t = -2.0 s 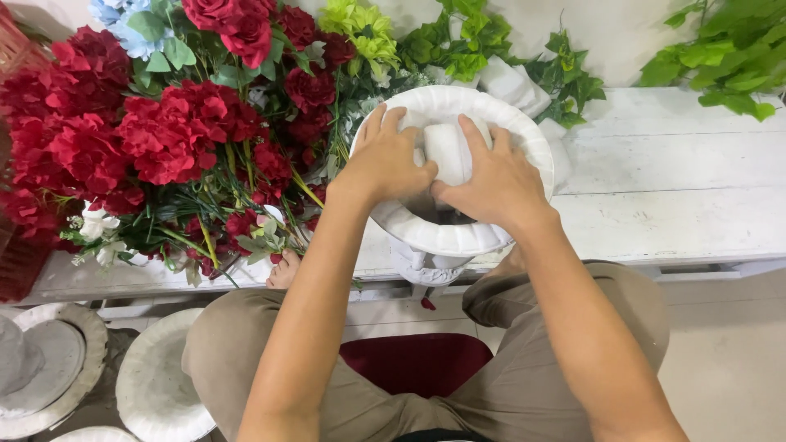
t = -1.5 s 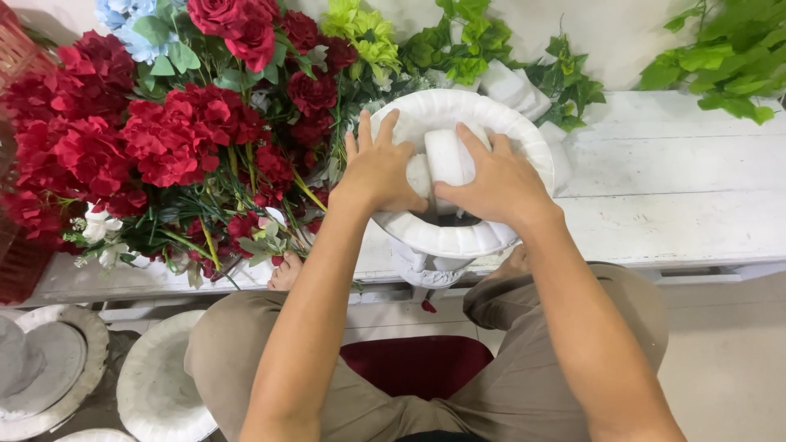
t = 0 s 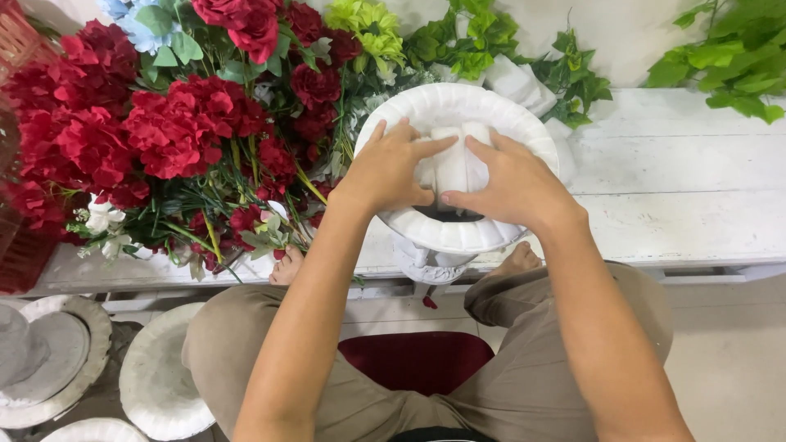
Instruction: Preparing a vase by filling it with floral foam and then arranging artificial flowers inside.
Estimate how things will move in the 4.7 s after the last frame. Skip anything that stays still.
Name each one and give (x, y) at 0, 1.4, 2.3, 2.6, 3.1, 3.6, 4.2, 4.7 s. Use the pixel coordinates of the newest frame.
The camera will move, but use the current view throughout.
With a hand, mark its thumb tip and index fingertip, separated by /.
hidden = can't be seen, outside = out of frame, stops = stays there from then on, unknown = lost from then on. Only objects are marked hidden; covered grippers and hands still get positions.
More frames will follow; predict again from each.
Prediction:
white foam block: (448, 161) (463, 154) (461, 154) (456, 155) (459, 159) (462, 164) (461, 168) (452, 166)
white foam block: (476, 155) (490, 142) (488, 144) (486, 145) (486, 149) (492, 160) (491, 163) (486, 162)
left hand: (433, 197)/(448, 141) (433, 127)/(434, 116) (441, 192)/(434, 123) (442, 229)/(425, 130) (451, 223)/(437, 124) (477, 208)/(460, 132) (494, 211)/(462, 134) (418, 161)/(355, 124)
right hand: (442, 199)/(471, 141) (457, 194)/(480, 128) (459, 193)/(480, 132) (463, 187)/(466, 142) (460, 200)/(464, 146) (492, 196)/(489, 149) (497, 174)/(496, 152) (496, 159)/(538, 137)

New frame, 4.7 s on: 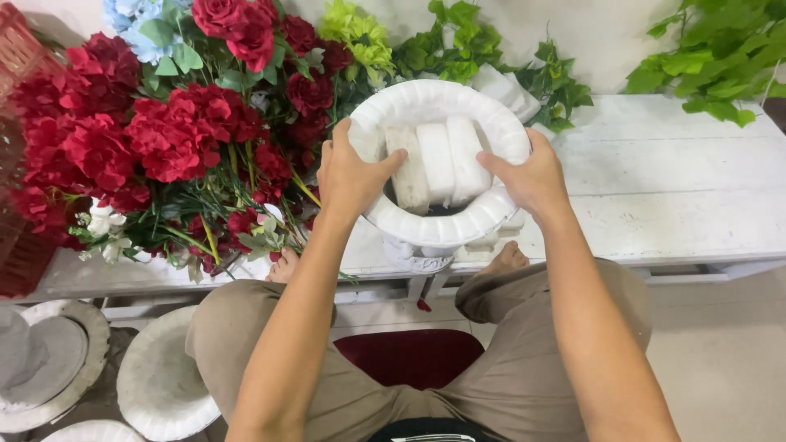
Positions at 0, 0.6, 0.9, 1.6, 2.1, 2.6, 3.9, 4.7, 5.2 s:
white fluted urn vase: (438, 167) (432, 174) (433, 195) (427, 208) (426, 215) stops
dirty greyish foam block: (407, 168) (402, 178) (403, 202) (395, 213) (400, 222) (402, 222) (401, 219) hidden hidden
white foam block: (436, 162) (433, 172) (434, 196) (427, 206) (427, 216) (426, 213) (420, 206) (428, 211) (426, 217)
white foam block: (467, 158) (463, 172) (464, 196) (457, 207) (457, 216) (456, 216) (443, 214) (445, 221) (438, 223)
left hand: (403, 156)/(345, 123) (399, 174)/(350, 123) (397, 200)/(351, 135) (402, 210)/(352, 135) (401, 241)/(410, 181) (399, 234)/(399, 179) (381, 210)/(397, 175) (398, 257)/(421, 171) (399, 254)/(418, 184)
right hand: (475, 155)/(515, 135) (469, 181)/(520, 157) (473, 207)/(517, 138) (462, 221)/(487, 161) (461, 234)/(452, 178) (457, 230)/(450, 177) (450, 216)/(437, 179) (450, 256)/(442, 173) (449, 253)/(436, 185)

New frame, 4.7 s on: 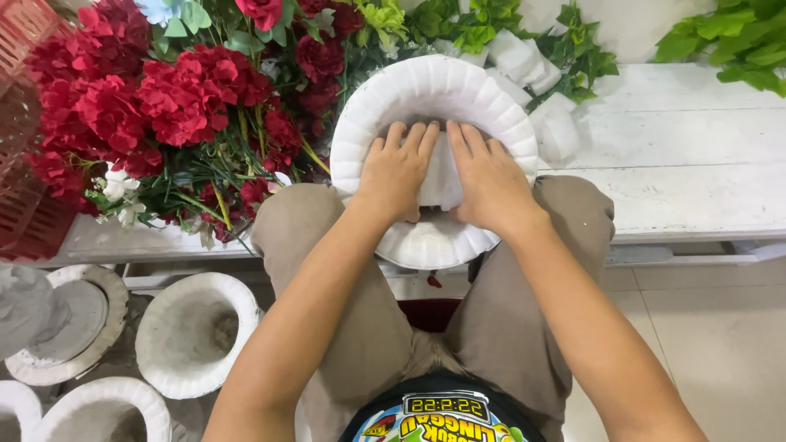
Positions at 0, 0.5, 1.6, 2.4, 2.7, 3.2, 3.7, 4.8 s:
white foam block: (437, 172) (436, 179) (438, 183) (440, 180) (442, 179) (438, 177) (430, 171) (419, 185)
left hand: (405, 220)/(430, 128) (407, 217)/(428, 143) (434, 168)/(426, 150) (423, 218)/(433, 147) (424, 218)/(433, 150) (429, 211)/(437, 133) (394, 177)/(345, 90) (408, 165)/(359, 86)
right hand: (459, 216)/(452, 127) (459, 213)/(446, 141) (457, 215)/(448, 145) (457, 190)/(451, 130) (456, 192)/(451, 136) (458, 190)/(451, 136) (421, 188)/(424, 125) (417, 221)/(415, 123)

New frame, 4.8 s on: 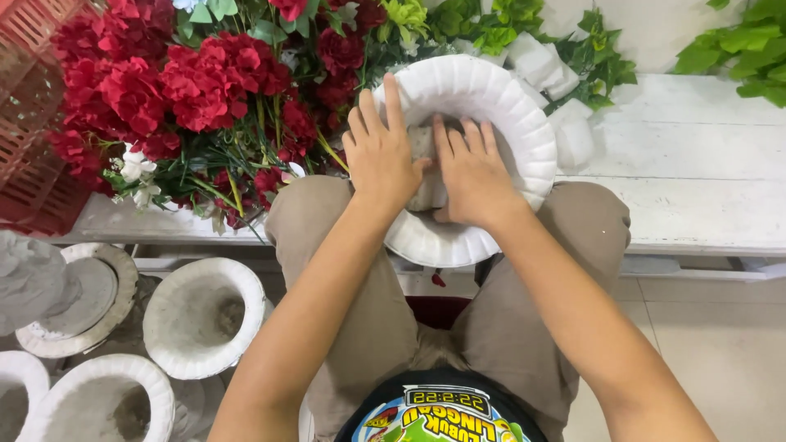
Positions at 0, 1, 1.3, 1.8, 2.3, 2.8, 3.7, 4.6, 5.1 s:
dirty greyish foam block: (421, 168) (430, 165) hidden hidden hidden hidden hidden hidden (405, 105)
white foam block: (438, 182) (448, 176) (464, 178) (460, 181) (460, 176) (452, 174) (454, 174) (454, 162) (449, 102)
white foam block: hidden hidden (480, 181) hidden hidden hidden hidden (477, 142) (482, 100)
left hand: (428, 161)/(386, 79) (430, 165)/(406, 83) (458, 215)/(471, 138) (437, 214)/(455, 145) (441, 210)/(455, 142) (440, 213)/(451, 130) (438, 202)/(446, 135) (428, 197)/(433, 123) (390, 143)/(351, 89)
right hand: (434, 218)/(438, 119) (441, 222)/(446, 129) (478, 217)/(480, 132) (473, 216)/(471, 137) (477, 217)/(476, 142) (465, 209)/(465, 127) (456, 206)/(462, 134) (440, 201)/(444, 125) (404, 139)/(397, 69)

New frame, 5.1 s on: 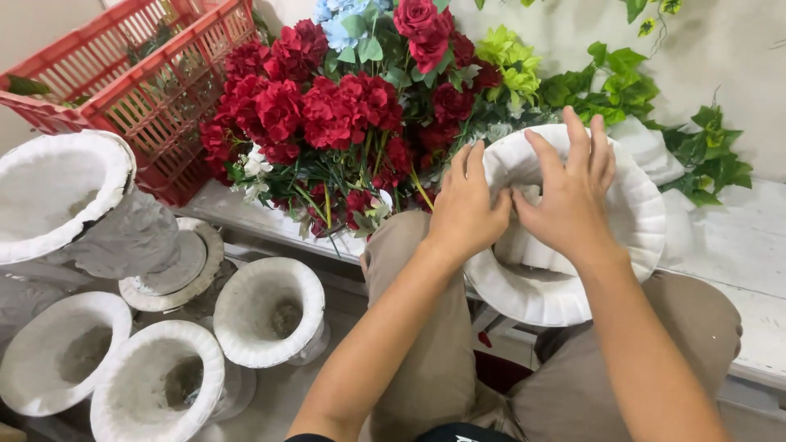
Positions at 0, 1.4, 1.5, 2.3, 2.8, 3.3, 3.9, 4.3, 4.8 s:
white fluted urn vase: (559, 225) (544, 167) stops
left hand: (504, 198)/(480, 144) (557, 185)/(550, 149) (555, 184)/(547, 149) (343, 94)/(377, 70) (428, 115)/(461, 90) (429, 117)/(470, 86) (432, 115)/(471, 93) (437, 106)/(474, 95) (447, 105)/(471, 120)
right hand: (517, 197)/(530, 137) (557, 200)/(562, 185) (555, 201)/(559, 186) (497, 202)/(496, 189) (516, 195)/(511, 182) (511, 222)/(500, 205) (489, 347)/(493, 326) (487, 344)/(495, 318) (483, 345)/(494, 326)

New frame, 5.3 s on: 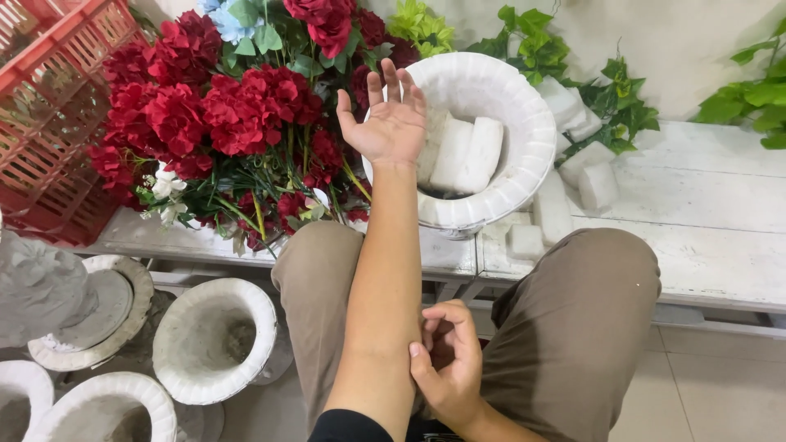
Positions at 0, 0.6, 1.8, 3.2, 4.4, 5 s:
red hydrangea bunch: (257, 109) (257, 109) (261, 103) (196, 95) (206, 137) (208, 137)
red rose bunch with leaves: (318, 28) (318, 28) (318, 28) (318, 28) (318, 28) (341, 28)
left hand: (343, 92)/(372, 78) (335, 74)/(370, 38) (259, 121)/(208, 101) (207, 111)/(154, 99) (219, 157)/(186, 150) (226, 164)/(191, 154)
right hand: (414, 344)/(425, 318) (406, 305)/(407, 298) (281, 180)/(284, 160) (242, 152)/(230, 114) (257, 146)/(276, 124) (274, 109)/(304, 102)

